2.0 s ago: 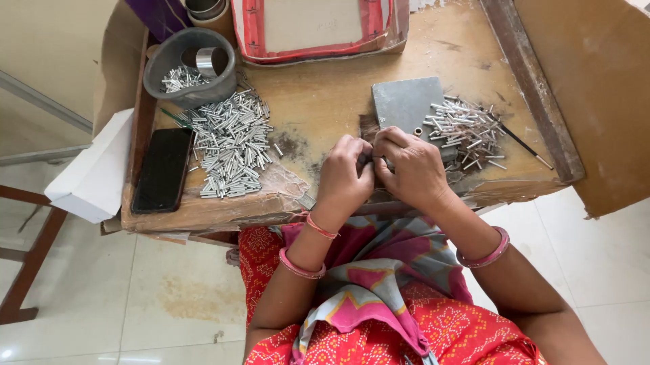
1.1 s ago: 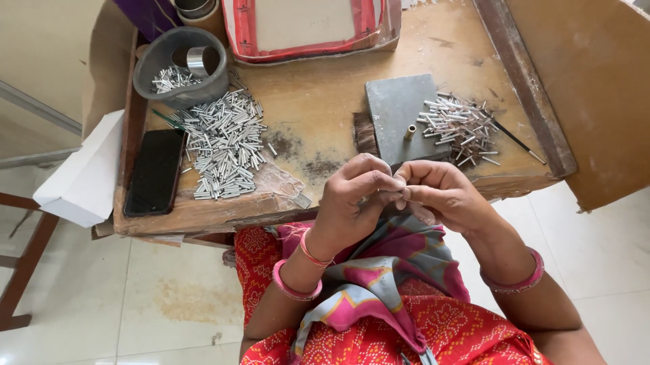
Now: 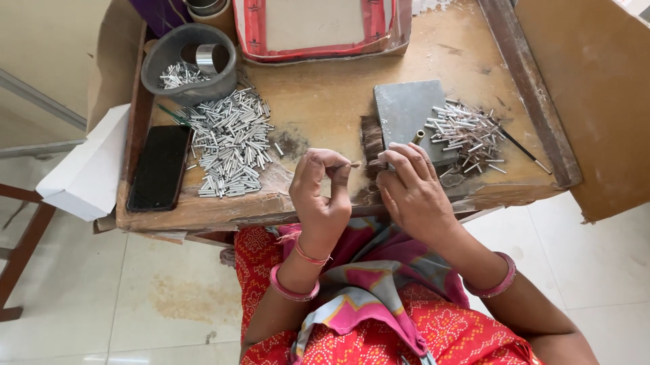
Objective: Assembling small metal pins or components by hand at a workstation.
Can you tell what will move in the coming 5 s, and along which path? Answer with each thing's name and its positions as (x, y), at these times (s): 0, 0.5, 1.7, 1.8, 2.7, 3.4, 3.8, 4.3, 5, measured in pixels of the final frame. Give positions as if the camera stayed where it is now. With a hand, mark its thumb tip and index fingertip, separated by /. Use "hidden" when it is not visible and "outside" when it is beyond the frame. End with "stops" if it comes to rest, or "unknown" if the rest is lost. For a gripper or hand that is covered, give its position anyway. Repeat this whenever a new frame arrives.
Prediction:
small silver metal tube: (278, 149) (278, 149) (278, 149) hidden hidden hidden hidden (419, 200) (423, 209)
small tuft of brown bristles: (354, 165) (389, 195) (417, 194) (416, 196) (420, 196) hidden hidden (423, 211) (420, 214)
left hand: (346, 163)/(342, 165) (383, 191)/(381, 191) (323, 158)/(335, 141) (285, 150)/(296, 136) (334, 219)/(346, 195) (408, 199)/(409, 193) (404, 215)/(412, 203) (407, 213)/(407, 209) (412, 219)/(403, 214)
right hand: (381, 188)/(381, 179) (388, 199)/(396, 184) (420, 186)/(424, 183) (421, 187)/(423, 185) (423, 190)/(429, 185) (424, 197)/(416, 196) (423, 211)/(412, 205) (430, 216)/(430, 210) (427, 216)/(427, 209)

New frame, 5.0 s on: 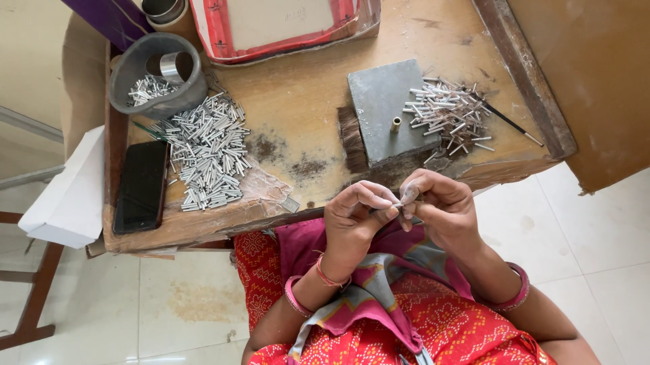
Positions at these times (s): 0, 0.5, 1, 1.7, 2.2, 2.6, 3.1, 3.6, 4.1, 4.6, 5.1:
small silver metal tube: (397, 205) (397, 207) (401, 207) (400, 208) (403, 211) (400, 207) (398, 173) hidden hidden hidden hidden
left hand: (395, 211)/(384, 208) (394, 210)/(384, 208) (396, 214)/(389, 210) (398, 214)/(388, 209) (402, 214)/(390, 215) (401, 210)/(393, 211) (393, 175)/(383, 173) (351, 126)/(345, 116) (331, 103)/(347, 93) (319, 102)/(336, 98) (341, 144)/(340, 134)
right hand: (411, 207)/(409, 200) (405, 205)/(405, 198) (408, 211)/(407, 198) (410, 207)/(415, 201) (409, 214)/(413, 208) (406, 215)/(409, 206) (401, 176)/(406, 173) (452, 109)/(455, 107) (356, 172)/(352, 160) (347, 142)/(341, 130) (353, 141)/(351, 133)

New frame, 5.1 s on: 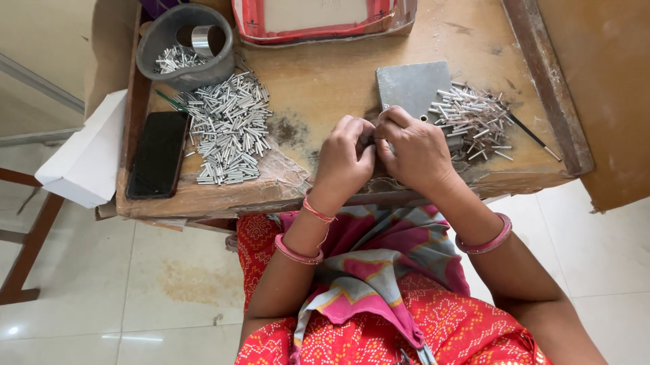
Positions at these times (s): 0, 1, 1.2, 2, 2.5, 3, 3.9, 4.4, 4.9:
small tuft of brown bristles: hidden (406, 171) (407, 178) (415, 186) (414, 186) (418, 185) (417, 185) (424, 187) (433, 189)
left hand: (368, 142)/(369, 131) (401, 171)/(393, 170) (400, 176)/(395, 178) (267, 134)/(271, 127) (268, 130)/(270, 127) (274, 136)/(277, 125) (392, 169)/(401, 163) (426, 186)/(434, 177) (425, 200)/(432, 186)
right hand: (381, 141)/(380, 133) (409, 206)/(405, 207) (407, 189)/(416, 169) (420, 182)/(420, 177) (419, 181)/(422, 176) (421, 182)/(422, 178) (422, 184)/(426, 181) (444, 181)/(436, 182) (439, 204)/(434, 191)

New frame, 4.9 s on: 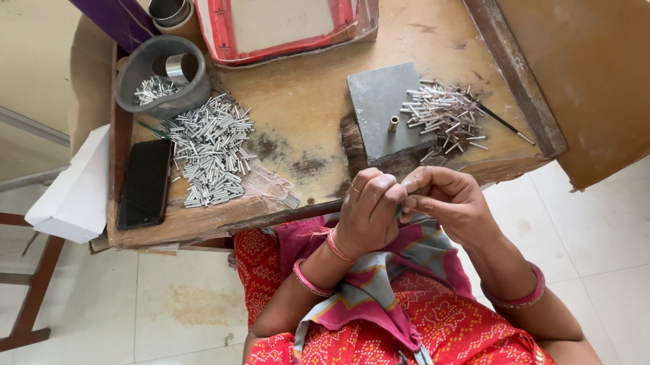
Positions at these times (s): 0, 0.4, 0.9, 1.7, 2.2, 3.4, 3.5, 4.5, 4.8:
small silver metal tube: hidden (408, 187) (411, 192) (415, 197) (413, 199) (382, 187) (386, 190) (397, 198) (400, 198)
left hand: (399, 199)/(403, 185) (403, 193)/(396, 188) (408, 196)/(399, 195) (409, 197)/(402, 194) (409, 202)/(402, 198) (371, 189)/(369, 188) (377, 190)/(375, 191) (393, 198)/(382, 201) (400, 200)/(386, 201)
right hand: (416, 201)/(410, 189) (426, 192)/(425, 186) (428, 195)/(425, 188) (428, 195)/(422, 185) (423, 197)/(421, 189) (390, 188)/(390, 181) (394, 189)/(397, 181) (400, 198)/(407, 192) (403, 201)/(409, 194)

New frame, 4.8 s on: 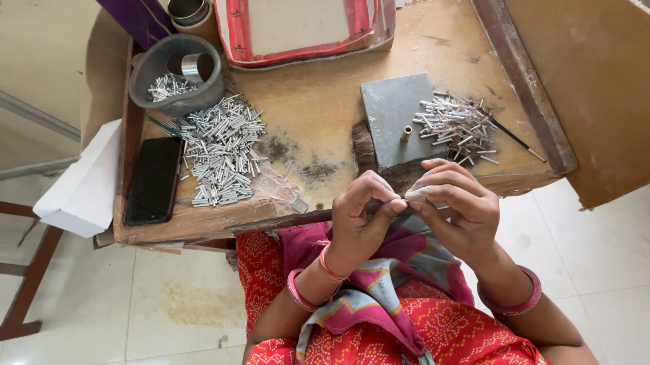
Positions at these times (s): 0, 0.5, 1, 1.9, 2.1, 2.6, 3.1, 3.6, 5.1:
left hand: (405, 202)/(391, 203) (396, 192)/(385, 196) (360, 131)/(354, 116) (330, 113)/(354, 103) (325, 113)/(353, 104) (345, 147)/(344, 145) (353, 156)/(352, 150) (358, 187)/(359, 165) (396, 195)/(396, 192)
right hand: (409, 203)/(415, 196) (404, 195)/(401, 181) (458, 101)/(472, 94) (357, 167)/(353, 161) (362, 160)/(361, 151) (360, 158)/(358, 149) (360, 156)/(360, 146) (389, 195)/(388, 186) (405, 213)/(404, 192)

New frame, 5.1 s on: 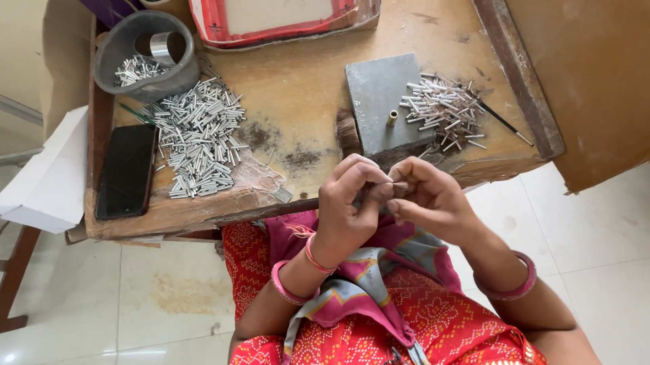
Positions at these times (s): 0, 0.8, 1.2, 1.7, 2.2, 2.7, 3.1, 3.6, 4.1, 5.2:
small silver metal tube: hidden hidden hidden hidden hidden (408, 194) (405, 191) (411, 194) (409, 199) (369, 187)
small tuft of brown bristles: (399, 186) (395, 180) (394, 181) (400, 185) (407, 190) (415, 195) hidden hidden hidden hidden
left hand: (384, 186)/(384, 183) (274, 154)/(268, 151) (322, 158)/(319, 155) (391, 186)/(396, 179) (397, 201)/(401, 189) (405, 201)/(397, 197) (402, 197)/(394, 194) (404, 197)/(398, 192) (407, 202)/(398, 200) (363, 189)/(356, 186)
right hand: (394, 204)/(393, 182) (398, 178)/(401, 175) (398, 177)/(400, 175) (412, 177)/(402, 178) (417, 198)/(410, 186) (426, 192)/(424, 188) (418, 198)/(415, 189) (425, 193)/(422, 186) (421, 197)/(418, 189) (379, 187)/(381, 184)

